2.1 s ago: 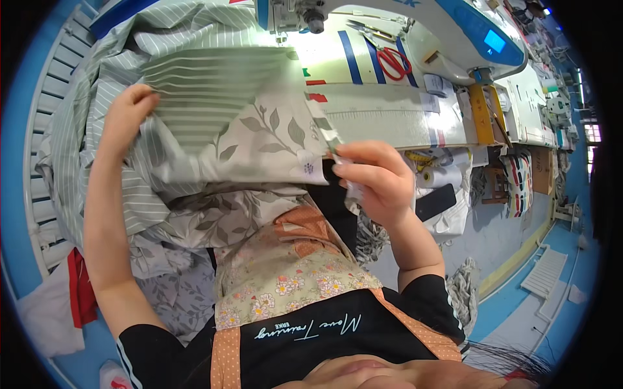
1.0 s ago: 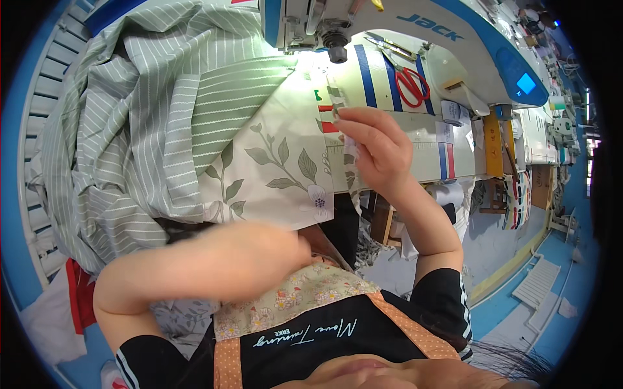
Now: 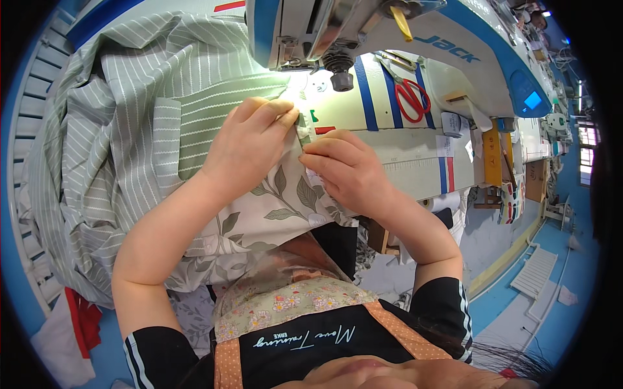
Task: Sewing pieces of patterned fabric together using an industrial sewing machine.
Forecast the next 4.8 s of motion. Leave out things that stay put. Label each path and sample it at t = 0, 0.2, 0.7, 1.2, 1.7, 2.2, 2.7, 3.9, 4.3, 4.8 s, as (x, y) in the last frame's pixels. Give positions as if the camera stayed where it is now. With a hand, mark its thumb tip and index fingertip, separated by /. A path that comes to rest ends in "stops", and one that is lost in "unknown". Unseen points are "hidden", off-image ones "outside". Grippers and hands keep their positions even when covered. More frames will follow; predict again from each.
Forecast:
green-grey striped fabric: (151, 141) (151, 142) (150, 146) (150, 149) (165, 159) (174, 154) (181, 145) (174, 139) (190, 137) (191, 178)
cream leaf-print fabric: (273, 204) (274, 205) (273, 203) (263, 197) (281, 231) (200, 279) (188, 272) (196, 265) (218, 263) (223, 259)
narrow leaf-print fabric strip: (310, 165) (311, 166) (314, 167) (317, 175) (330, 198) (337, 203) (333, 197) hidden (335, 198) (336, 183)
left hand: (282, 134)/(294, 113) (282, 134)/(295, 111) (282, 131)/(292, 114) (211, 99)/(197, 93) (318, 184)/(319, 176) (271, 137)/(291, 114) (264, 116)/(288, 101) (274, 102)/(295, 98) (269, 105)/(293, 97) (170, 186)/(167, 147)
right hand: (323, 170)/(303, 158) (323, 171)/(305, 158) (327, 160)/(302, 133) (323, 158)/(301, 132) (322, 160)/(310, 137) (323, 157)/(306, 134) (321, 148)/(296, 125) unknown

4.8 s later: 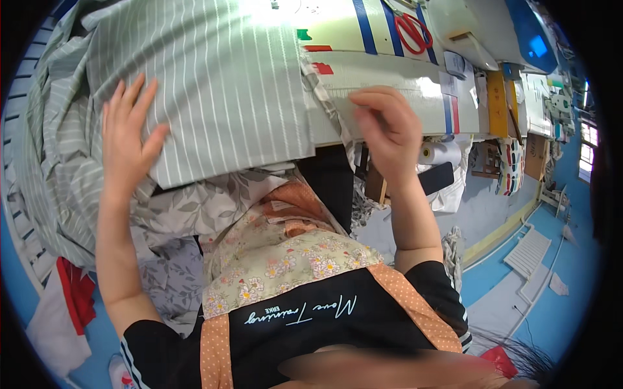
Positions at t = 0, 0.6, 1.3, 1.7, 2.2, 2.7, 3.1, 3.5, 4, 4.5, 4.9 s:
green-grey striped fabric: (175, 107) (162, 130) (162, 135) (126, 116) (117, 143) (117, 143) (117, 143) (117, 143) (117, 143) (108, 129) (117, 160)
cream leaf-print fabric: (209, 202) (169, 222) (176, 218) (263, 132) (258, 126) (254, 128) (252, 129) (252, 130) (251, 126) (245, 128) (259, 142)
narrow leaf-print fabric strip: (328, 107) (328, 107) (328, 107) (328, 107) (317, 125) (313, 131) (309, 136) (304, 136) (301, 137) (300, 107) (302, 115)
left hand: (154, 123)/(152, 81) (281, 166)/(285, 139) (300, 147)/(301, 140) (170, 141)/(176, 135) (299, 138)/(313, 148) (295, 147)/(307, 160) (311, 157)/(320, 160) (306, 161)/(319, 171) (309, 200)/(305, 199) (160, 81)/(140, 79) (225, 116)/(219, 107)
right hand: (358, 112)/(354, 101) (329, 150)/(322, 146) (315, 146)/(308, 143) (369, 156)/(371, 149) (325, 176)/(323, 173) (314, 188)/(317, 191) (324, 178)/(326, 172) (308, 161)/(303, 141) (306, 154)/(301, 142) (309, 148)/(305, 144) (310, 151)/(305, 146)

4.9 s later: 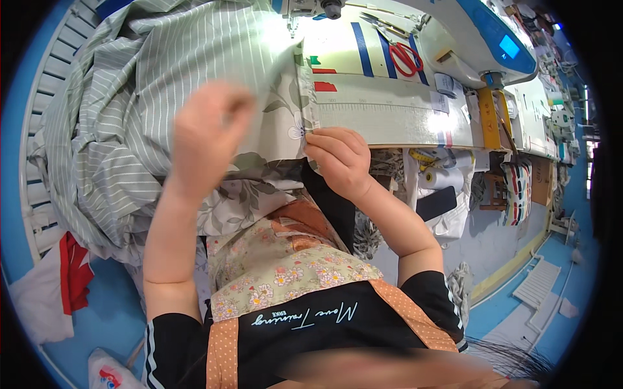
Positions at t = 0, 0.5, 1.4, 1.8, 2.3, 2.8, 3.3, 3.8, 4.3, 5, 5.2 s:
green-grey striped fabric: (165, 112) (186, 111) (176, 94) (189, 73) (201, 46) (192, 26) (185, 36) (186, 29) (184, 22) (178, 20) (173, 24)
cream leaf-print fabric: (273, 146) (268, 203) (241, 185) (232, 188) (219, 176) (200, 172) (197, 177) (202, 177) (201, 176) (200, 178) (198, 181)
narrow leaf-print fabric strip: (310, 122) (314, 166) (305, 159) (304, 155) (301, 125) (310, 112) (309, 118) (306, 112) (308, 110) (308, 116) (306, 117)
left hand: (248, 110)/(244, 102) (290, 156)/(295, 148) (281, 117)/(294, 94) (275, 122)/(299, 97) (268, 96)/(296, 76) (269, 72)/(293, 62) (274, 79)/(293, 67) (265, 68)/(287, 59) (265, 61)/(286, 52) (265, 51)/(287, 45) (264, 50)/(285, 43)
right hand: (316, 155)/(311, 149) (314, 157)/(315, 153) (314, 158)/(306, 150) (314, 162)/(307, 152) (309, 134)/(300, 120) (310, 104)/(300, 91) (323, 118)/(304, 100) (312, 99)/(293, 84) (309, 93)/(292, 78) (306, 95)/(289, 75) (306, 94)/(288, 73)

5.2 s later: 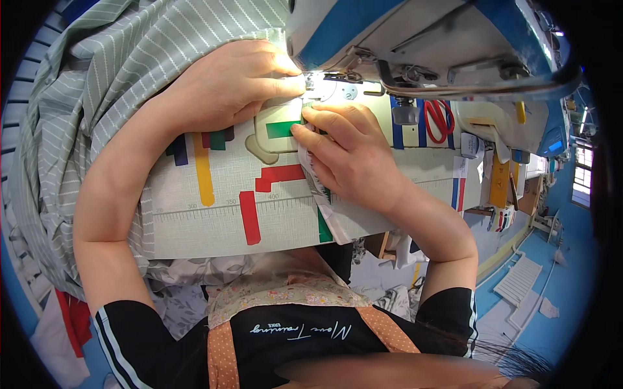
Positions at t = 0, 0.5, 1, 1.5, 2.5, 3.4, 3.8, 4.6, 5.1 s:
green-grey striped fabric: (122, 83) (116, 94) (152, 196) (162, 228) (176, 228) (167, 207) (153, 198) (157, 195) (155, 200)
cream leaf-print fabric: (200, 272) (198, 276) (280, 253) (289, 249) (310, 239) (301, 218) (308, 246) stops
narrow leaf-print fabric strip: (319, 194) (324, 191) (399, 148) (383, 188) (383, 188) (383, 188) (373, 178) (308, 126) (307, 122)
left hand: (264, 95)/(296, 88) (260, 87)/(281, 73) (193, 263)/(171, 226) (178, 165)/(166, 113) (266, 217)/(280, 190) (273, 146)/(288, 130) (281, 136)/(298, 119) (279, 142)/(302, 107) (278, 131)/(290, 102)
right hand: (318, 159)/(299, 134) (322, 157)/(303, 137) (398, 165)/(396, 158) (248, 249)/(241, 222) (285, 290)/(293, 290) (308, 285)/(308, 279) (356, 132)/(351, 99) (331, 145)/(314, 122) (318, 178)/(310, 150)

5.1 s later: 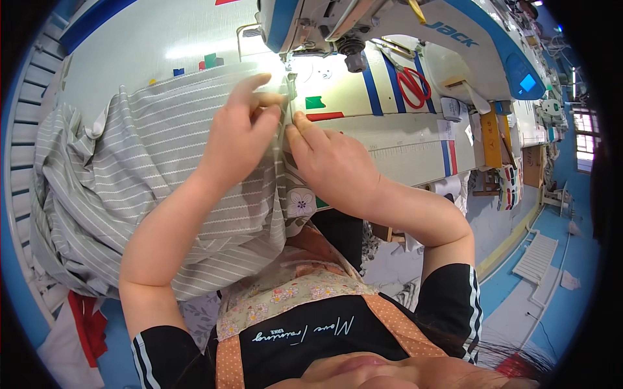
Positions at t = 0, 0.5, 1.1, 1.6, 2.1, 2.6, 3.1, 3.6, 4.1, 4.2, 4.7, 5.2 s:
green-grey striped fabric: (165, 185) (177, 182) (172, 177) (179, 181) (175, 184) (177, 185) (174, 184) (175, 185) (174, 183) (174, 183) (176, 181) (178, 177)
narrow leaf-print fabric strip: (293, 107) (303, 139) (330, 181) (330, 181) (327, 166) (300, 149) (321, 192) (326, 187) stops
left hand: (268, 116)/(276, 91) (282, 132)/(287, 111) (281, 135)/(291, 109) (287, 140)/(293, 110) (276, 131)/(288, 120) (272, 123)/(284, 115) (281, 132)/(294, 124) (273, 121)/(284, 101) unknown
right hand: (310, 155)/(299, 130) (315, 175)/(302, 148) (294, 71)/(303, 62) (328, 131)/(321, 119) (329, 179)/(328, 165) (316, 180)/(319, 176) (315, 184)/(311, 168) (314, 154)/(298, 133) (315, 167)/(301, 140) (315, 167)/(301, 140) (317, 163)/(304, 136) (321, 154)/(307, 131)

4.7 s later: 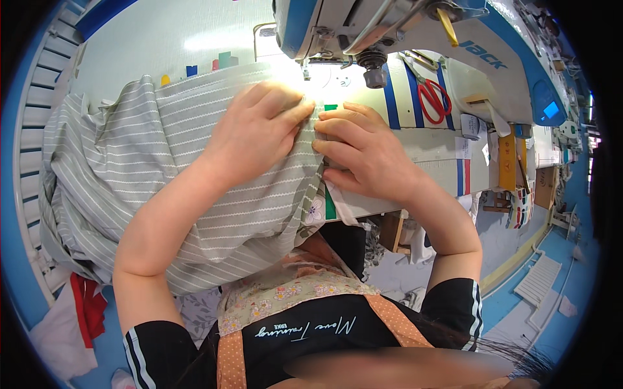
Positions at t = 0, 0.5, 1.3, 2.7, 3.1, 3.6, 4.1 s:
green-grey striped fabric: (185, 180) (187, 176) (193, 171) (226, 261) (209, 209) (199, 228) (193, 220)
cream leaf-print fabric: (314, 209) (314, 204) (314, 208) hidden hidden (327, 235) (319, 220)
narrow leaf-print fabric strip: (337, 199) (340, 196) (345, 188) hidden (369, 202) stops
left hand: (292, 128)/(309, 106) (293, 120)/(312, 101) (287, 104)/(312, 93) (152, 209)/(133, 182) (110, 151)/(99, 136) (308, 277)/(300, 266) (281, 257)/(280, 253)
right hand: (330, 171)/(319, 144) (335, 163)/(322, 139) (337, 148)/(324, 127) (350, 319)/(336, 299) (324, 270)/(321, 266) (297, 298)/(312, 298) (305, 237)/(309, 227)

